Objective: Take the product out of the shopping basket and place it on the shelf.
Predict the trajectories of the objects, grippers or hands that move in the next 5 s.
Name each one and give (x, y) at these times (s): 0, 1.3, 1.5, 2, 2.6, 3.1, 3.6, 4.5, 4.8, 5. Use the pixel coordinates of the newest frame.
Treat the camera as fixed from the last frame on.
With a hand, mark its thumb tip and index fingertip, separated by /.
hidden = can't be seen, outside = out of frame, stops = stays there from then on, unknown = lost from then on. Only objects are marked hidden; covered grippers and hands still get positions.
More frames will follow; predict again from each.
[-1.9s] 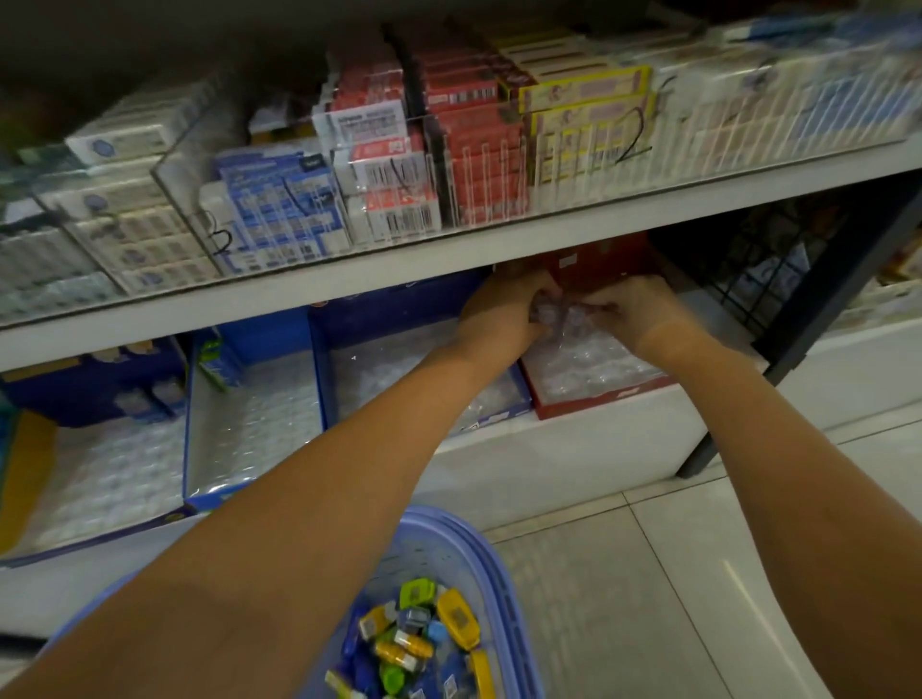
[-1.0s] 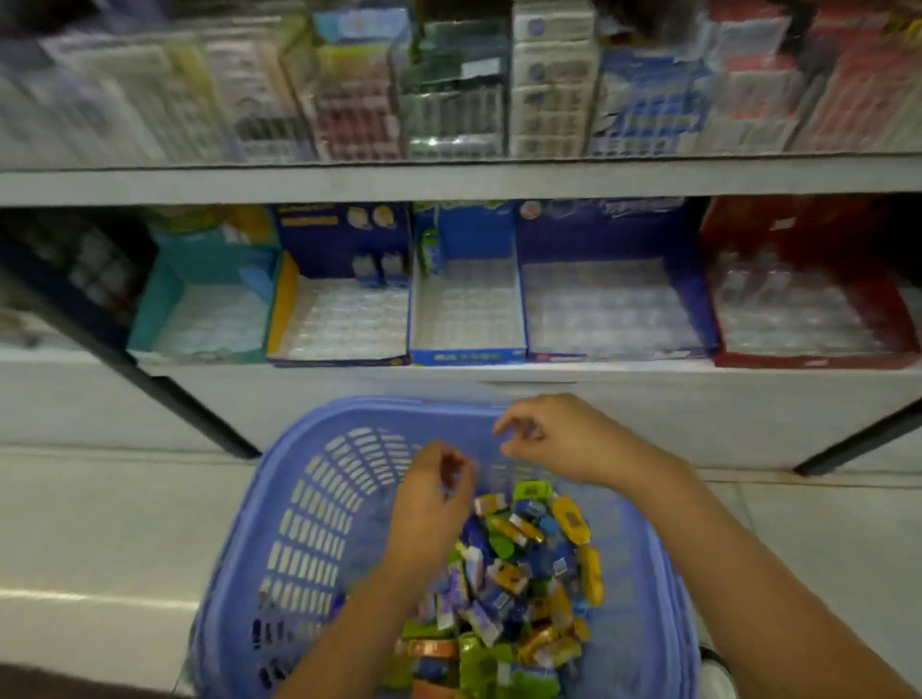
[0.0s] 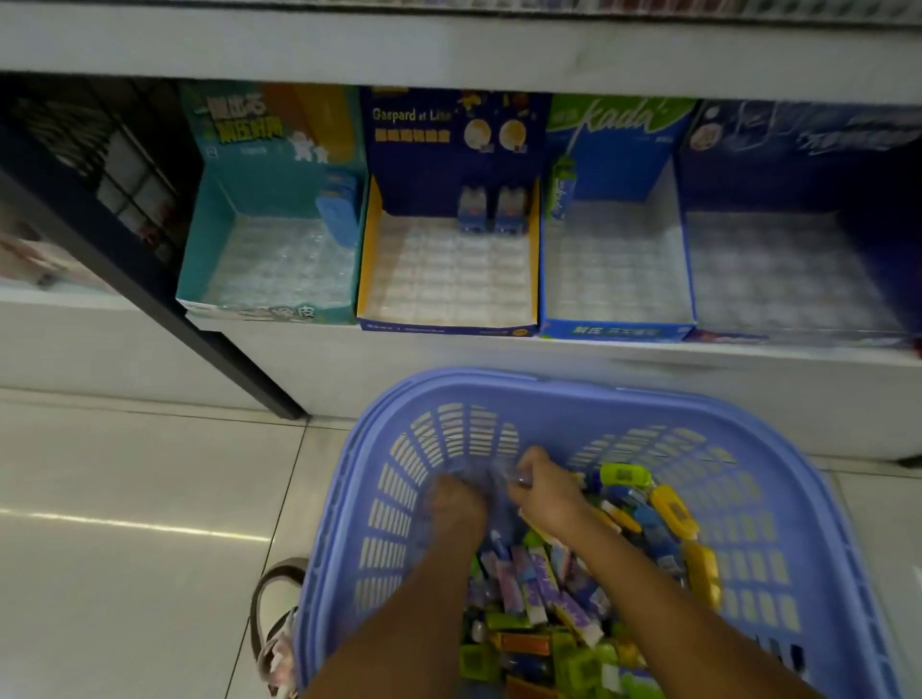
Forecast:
clear bottle-shaped eraser: (511, 474) outside outside outside outside outside outside outside outside hidden
large yellow eraser case: (673, 512) (673, 512) (673, 512) (673, 512) (673, 512) (632, 514) (592, 517) (471, 353) (425, 296) (400, 311)
yellow and white cartoon eraser: hidden hidden hidden hidden hidden hidden hidden (600, 393) (513, 267) (459, 210)
left hand: (465, 484)/(459, 484) outside outside outside (619, 484)/(620, 472) (587, 552)/(593, 551) (594, 510)/(592, 504) (461, 354)/(485, 349) (426, 289)/(443, 285) (413, 306)/(421, 308)
right hand: (507, 480)/(519, 472) outside outside outside (682, 487)/(683, 482) (679, 512)/(669, 483) (661, 574)/(669, 584) (589, 396)/(589, 357) (479, 233)/(538, 273) (454, 189)/(480, 213)

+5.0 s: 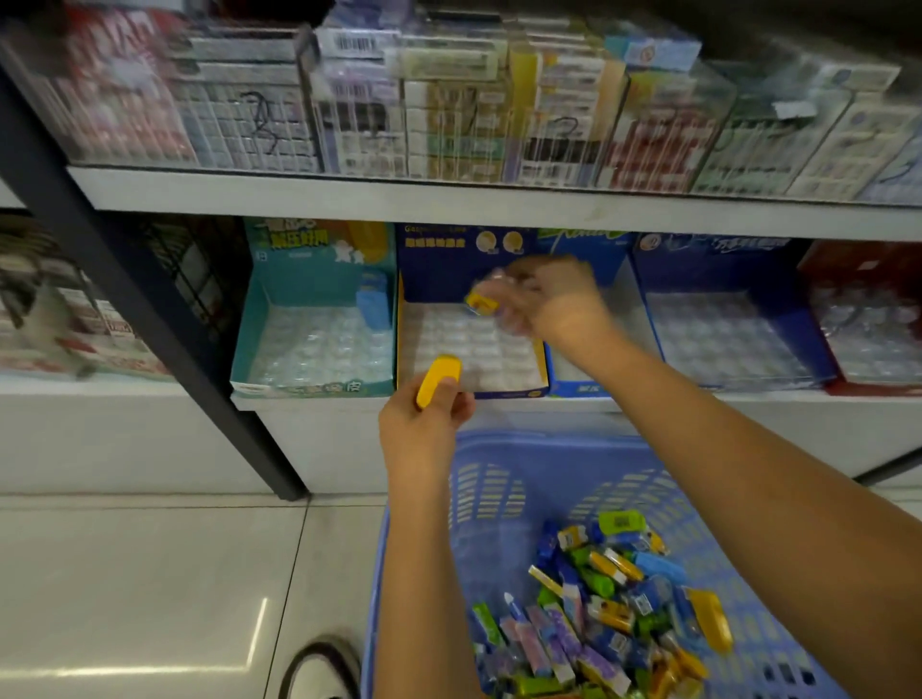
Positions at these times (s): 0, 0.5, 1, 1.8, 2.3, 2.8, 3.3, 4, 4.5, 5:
large yellow eraser case: (438, 380) (436, 382) (417, 358) (343, 291) (344, 291) (337, 298) (342, 290) stops
yellow and white cartoon eraser: (484, 298) (455, 296) (451, 296) hidden hidden hidden (451, 297) stops
dark blue bottle-shaped eraser: hidden hidden hidden hidden hidden hidden hidden hidden (538, 529) (666, 448)
dark blue bottle-shaped eraser: hidden hidden hidden hidden hidden hidden hidden hidden (578, 536) (734, 484)
left hand: (451, 376)/(459, 377) (445, 374)/(448, 370) (415, 355)/(418, 343) (394, 389)/(366, 350) (395, 384)/(370, 352) (393, 377)/(372, 357) (409, 377)/(420, 380) (548, 553)/(539, 557) (542, 533)/(541, 545) (707, 472)/(716, 486)
right hand: (479, 283)/(503, 300) (455, 282)/(454, 272) (444, 308)/(436, 269) (344, 286)/(343, 272) (348, 267)/(360, 266) (339, 269)/(345, 276) (425, 334)/(440, 338) (569, 551)/(570, 545) (575, 539)/(587, 549) (728, 448)/(731, 475)

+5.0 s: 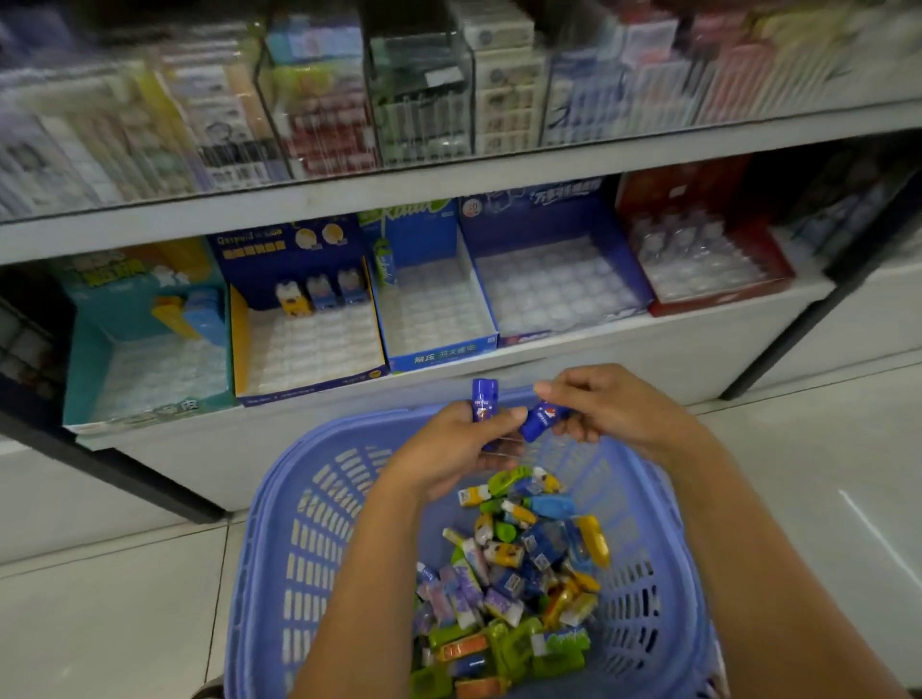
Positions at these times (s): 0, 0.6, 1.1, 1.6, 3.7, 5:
dark blue bottle-shaped eraser: (484, 399) (582, 290) (568, 298) (572, 298) (565, 228) (561, 234)
dark blue bottle-shaped eraser: (542, 418) (603, 224) (589, 226) (589, 225) hidden (583, 229)
left hand: (522, 412)/(530, 424) (593, 294)/(565, 298) (584, 298)/(558, 307) (589, 300)/(562, 314) (576, 339)/(564, 293) (465, 505)/(463, 496)
right hand: (532, 387)/(540, 411) (601, 221)/(604, 202) (590, 231)/(584, 211) (597, 215)/(586, 196) (568, 226)/(571, 210) (556, 544)/(530, 522)

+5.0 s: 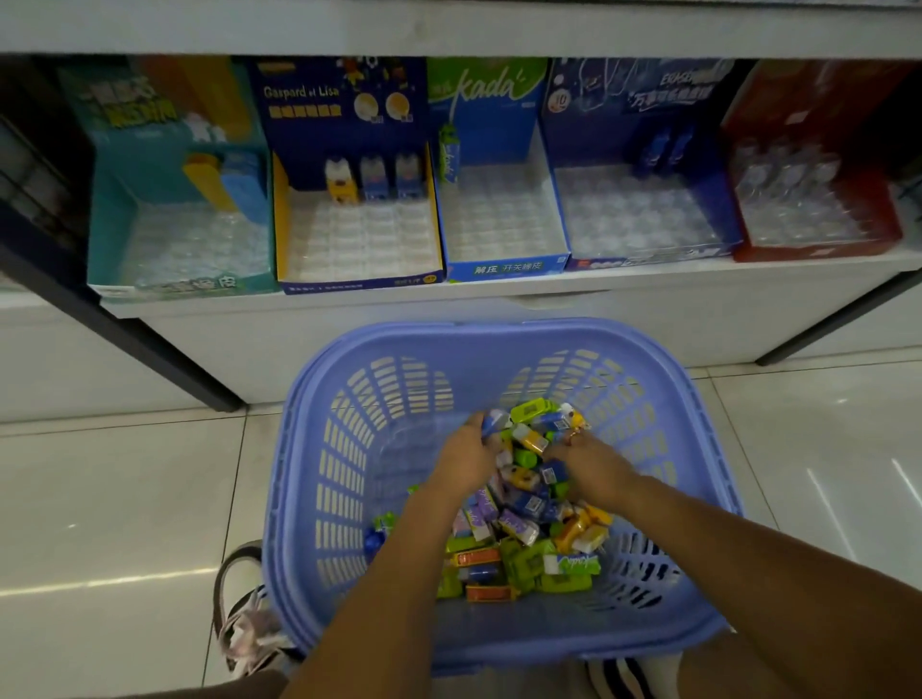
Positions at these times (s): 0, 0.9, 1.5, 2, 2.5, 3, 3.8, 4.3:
blue and gray cartoon eraser: (494, 422) (336, 237) (371, 175) (378, 195) stops
blue and gray cartoon eraser: (552, 470) (423, 183) (410, 189) stops
blue and gray cartoon eraser: hidden hidden hidden hidden hidden hidden (441, 280) (369, 189)
blue and gray cartoon eraser: hidden hidden hidden hidden hidden (540, 500) (544, 259) (435, 140)
left hand: (494, 430)/(490, 422) (332, 222)/(357, 249) (365, 172)/(362, 139) (365, 188)/(367, 169) (496, 343)/(487, 351) (528, 510)/(530, 489) (446, 277)/(455, 273) (363, 190)/(367, 170)
right hand: (575, 479)/(550, 455) (422, 173)/(426, 153) (408, 184)/(410, 162) (410, 170)/(406, 152) (512, 382)/(514, 369) (550, 527)/(544, 491) (533, 245)/(511, 273) (423, 145)/(424, 151)

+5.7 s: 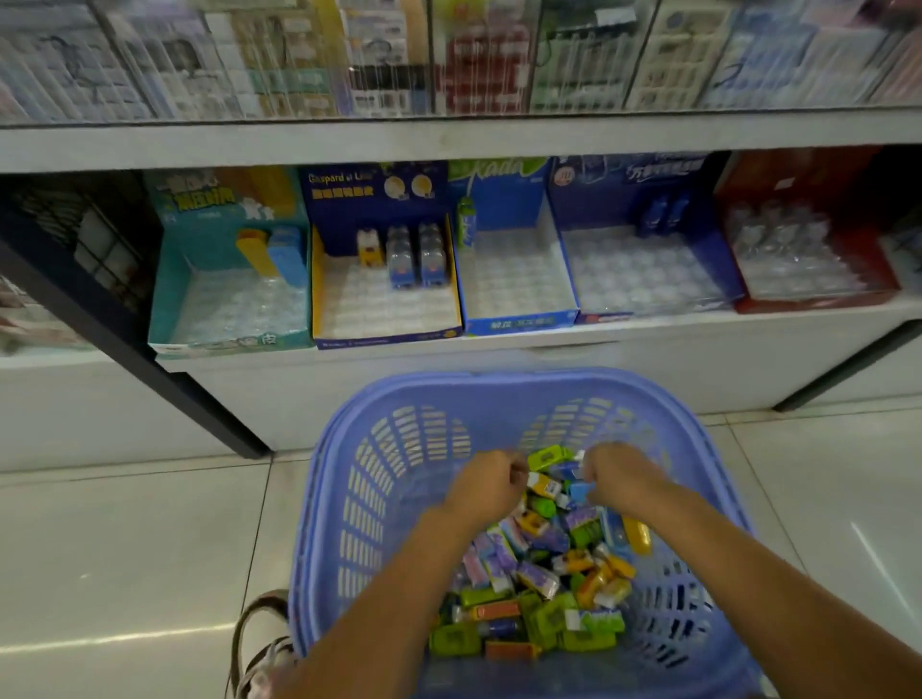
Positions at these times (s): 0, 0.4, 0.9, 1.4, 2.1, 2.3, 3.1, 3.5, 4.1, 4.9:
yellow and white cartoon eraser: hidden hidden (501, 449) (395, 309) (332, 247) stops
yellow and white cartoon eraser: (543, 484) (544, 483) (544, 481) (472, 319) (363, 244) (367, 252) stops
yellow and white cartoon eraser: hidden hidden hidden (516, 504) (516, 504) (516, 504) (516, 504) (516, 504) (491, 483) (450, 449)
yellow and white cartoon eraser: (511, 469) (511, 469) (511, 469) (511, 469) (511, 469) (511, 469) (511, 469) (511, 469) (511, 469) (500, 449)
left hand: (518, 471)/(520, 475) (520, 496)/(524, 506) (497, 465)/(508, 446) (387, 317)/(387, 293) (329, 237)/(335, 217) (334, 247)/(340, 221) (413, 257)/(400, 269) (490, 526)/(496, 518) (472, 469)/(492, 488) (470, 422)/(475, 439)
right hand: (589, 487)/(597, 487) (541, 488)/(527, 464) (549, 457)/(547, 464) (493, 306)/(489, 292) (368, 233)/(372, 219) (369, 242)/(374, 232) (437, 330)/(447, 331) (514, 494)/(509, 482) (484, 490)/(470, 481) (485, 448)/(480, 449)

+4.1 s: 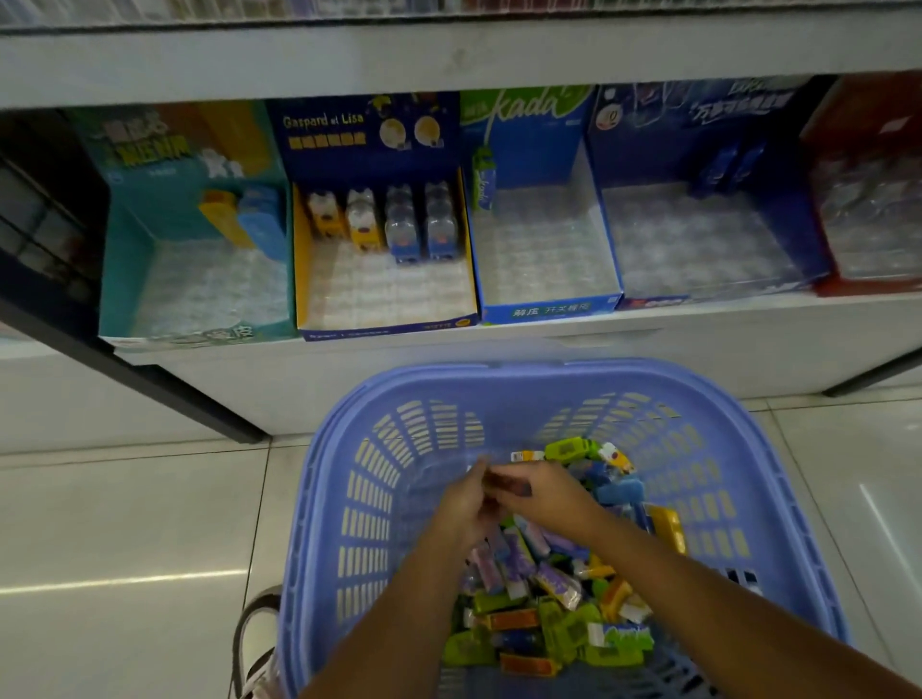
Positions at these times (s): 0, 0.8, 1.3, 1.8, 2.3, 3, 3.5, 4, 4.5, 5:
yellow and white cartoon eraser: (508, 486) (463, 456) (313, 209) (324, 228) stops
yellow and white cartoon eraser: (527, 457) (518, 448) (490, 310) (371, 230) (366, 246) stops
yellow and white cartoon eraser: (615, 457) (615, 457) (615, 457) (615, 457) (615, 457) (615, 457) (591, 466) (567, 474) (541, 473) (376, 336)
large yellow eraser case: (667, 529) (667, 529) (667, 529) (667, 529) (667, 529) (667, 529) (667, 529) (667, 529) (638, 535) (534, 326)
left hand: (486, 462)/(508, 484) (486, 425)/(492, 445) (314, 197)/(306, 190) (331, 216)/(322, 203) (312, 210)/(316, 205) (536, 566)/(548, 528) (547, 565)/(552, 541) (574, 484)/(564, 498) (557, 490)/(536, 457) (383, 332)/(398, 329)
right hand: (499, 489)/(484, 477) (501, 446)/(496, 447) (470, 323)/(483, 291) (376, 223)/(375, 202) (357, 224)/(355, 207) (619, 474)/(613, 449) (599, 486)/(597, 472) (588, 501)/(585, 484) (627, 550)/(628, 501) (537, 307)/(502, 324)

